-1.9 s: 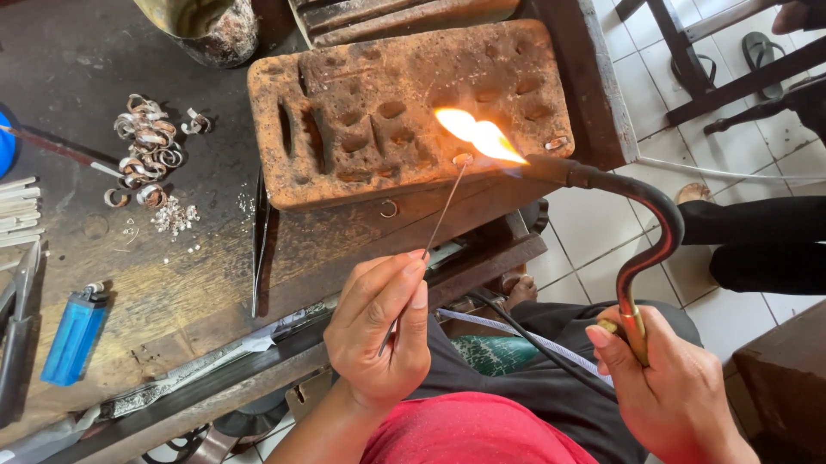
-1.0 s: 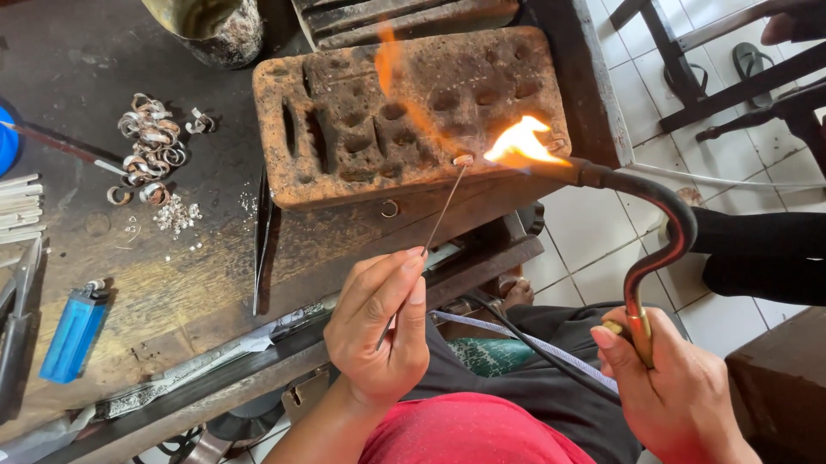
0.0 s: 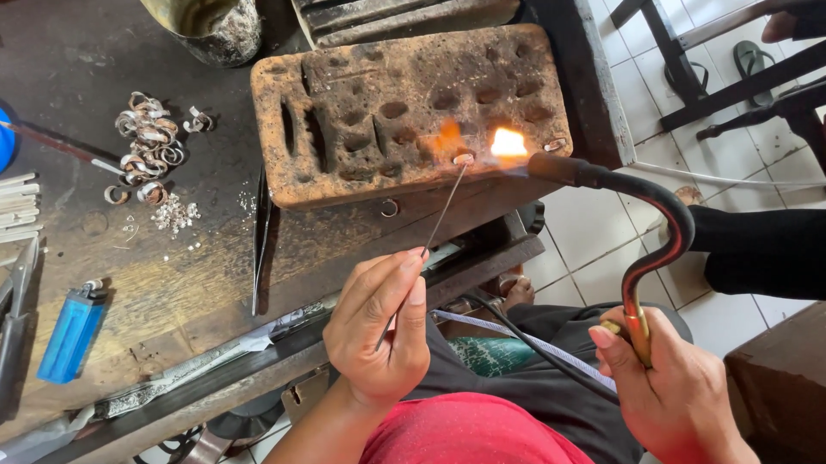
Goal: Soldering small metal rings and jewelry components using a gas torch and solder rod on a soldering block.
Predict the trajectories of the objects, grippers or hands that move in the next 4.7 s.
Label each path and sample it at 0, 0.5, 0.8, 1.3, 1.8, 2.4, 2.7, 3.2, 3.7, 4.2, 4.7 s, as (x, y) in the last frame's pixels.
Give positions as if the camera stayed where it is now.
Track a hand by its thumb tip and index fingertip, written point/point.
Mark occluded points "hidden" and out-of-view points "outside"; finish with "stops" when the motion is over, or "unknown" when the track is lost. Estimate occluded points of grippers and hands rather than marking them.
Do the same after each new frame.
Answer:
gas torch with curved neck: (671, 206) (667, 209) (664, 208) (669, 209) (670, 210) (759, 204) (742, 205) (698, 198) (707, 206) (697, 211) (702, 204)
thin metal solder rod: (436, 228) (437, 228) (438, 228) (437, 229) (440, 227) (384, 260) (413, 266) (404, 262) (473, 218) stops
left hand: (417, 282)/(421, 265) (415, 283)/(422, 265) (416, 284)/(422, 263) (415, 284)/(422, 263) (420, 283)/(423, 263) (353, 325)/(355, 304) (386, 319)/(392, 301) (379, 313)/(381, 297) (451, 273)/(455, 252) (458, 274)/(463, 254) (459, 273)/(464, 255)
right hand: (605, 334)/(613, 338) (602, 336)/(611, 338) (602, 336)/(612, 337) (604, 334)/(613, 341) (605, 335)/(613, 336) (623, 332)/(625, 322) (614, 333)/(624, 321) (611, 327)/(622, 329) (641, 337)/(645, 341) (636, 339)/(641, 339) (638, 334)/(644, 333)

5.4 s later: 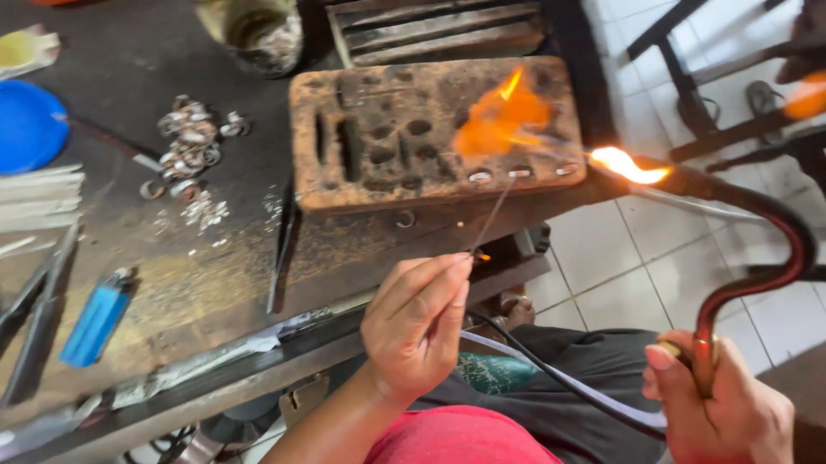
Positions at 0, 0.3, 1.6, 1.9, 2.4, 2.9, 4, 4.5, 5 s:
gas torch with curved neck: (785, 219) (712, 239) (723, 242) (706, 244) (776, 240) (715, 244) stops
right hand: (658, 353)/(659, 357) (640, 365)/(647, 369) (647, 366)/(651, 371) (642, 369)/(645, 373) (663, 367)/(672, 378) (647, 373)/(648, 374) (645, 371)/(646, 371) stops

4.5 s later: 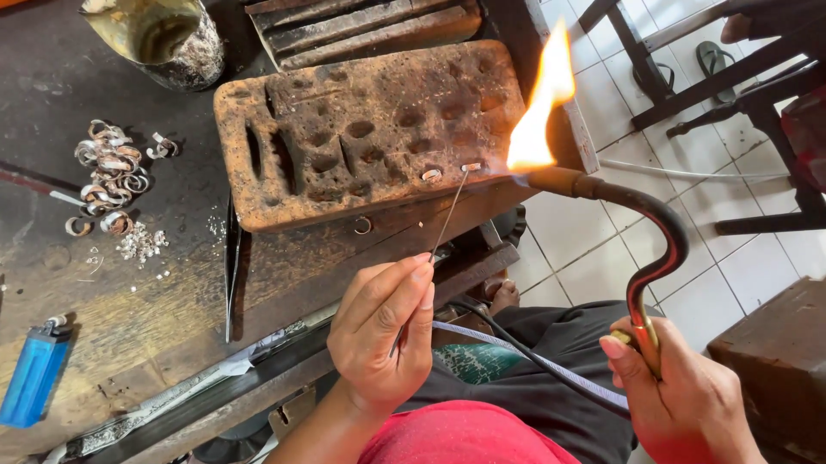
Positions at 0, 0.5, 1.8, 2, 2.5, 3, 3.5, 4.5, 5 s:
gas torch with curved neck: (666, 215) (670, 211) (685, 217) (694, 216) (674, 217) (674, 210) (748, 207) (674, 217) (673, 214)
thin metal solder rod: (440, 235) (442, 235) (440, 236) (443, 235) (444, 234) (428, 249) (435, 244) (439, 240) (443, 238)
left hand: (430, 287)/(430, 271) (429, 291)/(432, 270) (426, 293)/(428, 273) (429, 291)/(432, 274) (432, 291)/(433, 275) (414, 310)/(413, 291) (421, 306)/(421, 288) (426, 295)/(427, 280) (430, 293)/(434, 276)
right hand: (615, 344)/(618, 345) (615, 343)/(620, 344) (623, 350)/(625, 348) (625, 347)/(626, 345) (621, 347)/(623, 349) (618, 342)/(621, 345) (641, 342)/(644, 348) (626, 350)/(630, 351) (623, 346)/(629, 350)

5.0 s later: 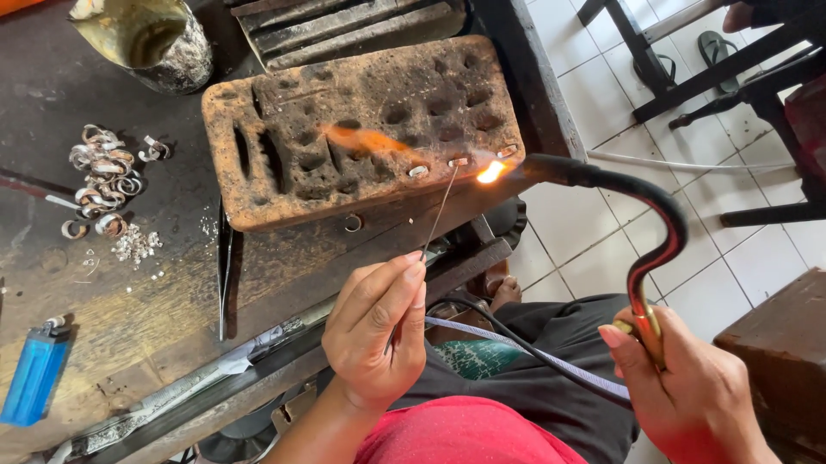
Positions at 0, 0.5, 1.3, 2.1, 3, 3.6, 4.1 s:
gas torch with curved neck: (666, 205) (660, 203) (665, 202) (718, 189) (651, 192) (669, 186) (664, 185)
right hand: (618, 338)/(625, 342) (615, 338)/(620, 339) (614, 336)/(621, 342) (636, 331)/(643, 326) (607, 334)/(619, 336) (600, 340)/(635, 355) (612, 331)/(611, 341)

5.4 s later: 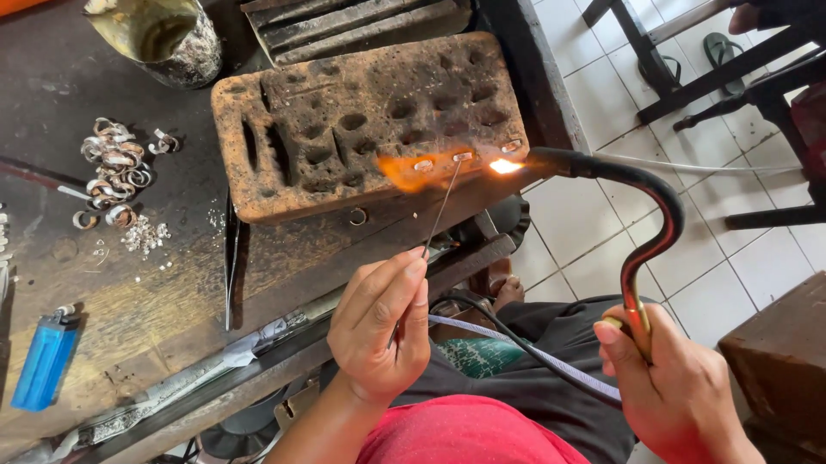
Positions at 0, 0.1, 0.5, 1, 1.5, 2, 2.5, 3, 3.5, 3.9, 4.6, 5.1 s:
gas torch with curved neck: (665, 193) (678, 185) (646, 197) (739, 187) (650, 211) (661, 201) (651, 206) stops
right hand: (610, 333)/(614, 339) (616, 327)/(619, 335) (608, 329)/(611, 338) (638, 319)/(644, 313) (603, 325)/(608, 321) (613, 322)/(618, 318) (601, 324)/(606, 323) stops

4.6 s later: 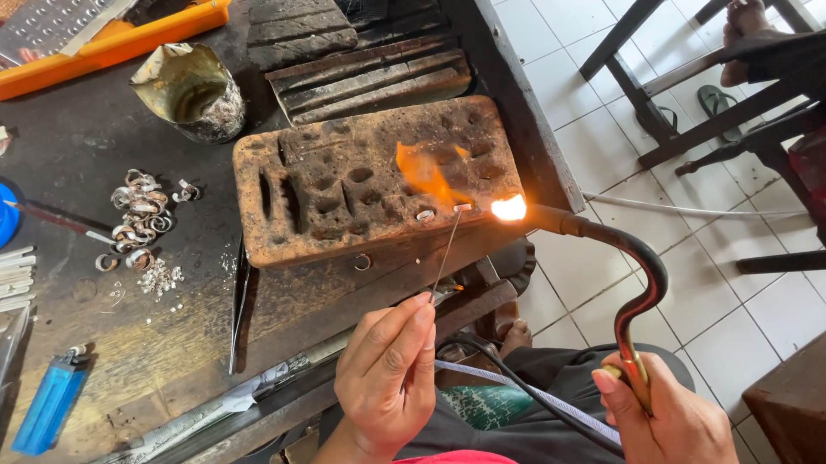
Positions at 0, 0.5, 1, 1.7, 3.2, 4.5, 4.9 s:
gas torch with curved neck: (648, 255) (647, 255) (644, 259) (740, 238) (675, 207) (711, 221) (717, 222)
thin metal solder rod: (438, 276) (438, 276) (439, 277) (439, 279) (291, 267) (469, 277) (472, 275)
small silver ring: (462, 206) (462, 206) (462, 206) (462, 206) (321, 188) (337, 188) (337, 188)
left hand: (431, 330)/(430, 312) (432, 330)/(432, 312) (431, 327)/(435, 311) (432, 332)/(435, 316) (284, 305)/(286, 283) (456, 319)/(461, 303) (461, 317)/(465, 297)
right hand: (606, 375)/(614, 371) (607, 376)/(615, 372) (606, 378)/(613, 373) (626, 366)/(630, 366) (602, 349)/(605, 353) (665, 368)/(663, 385) (664, 364)/(663, 383)

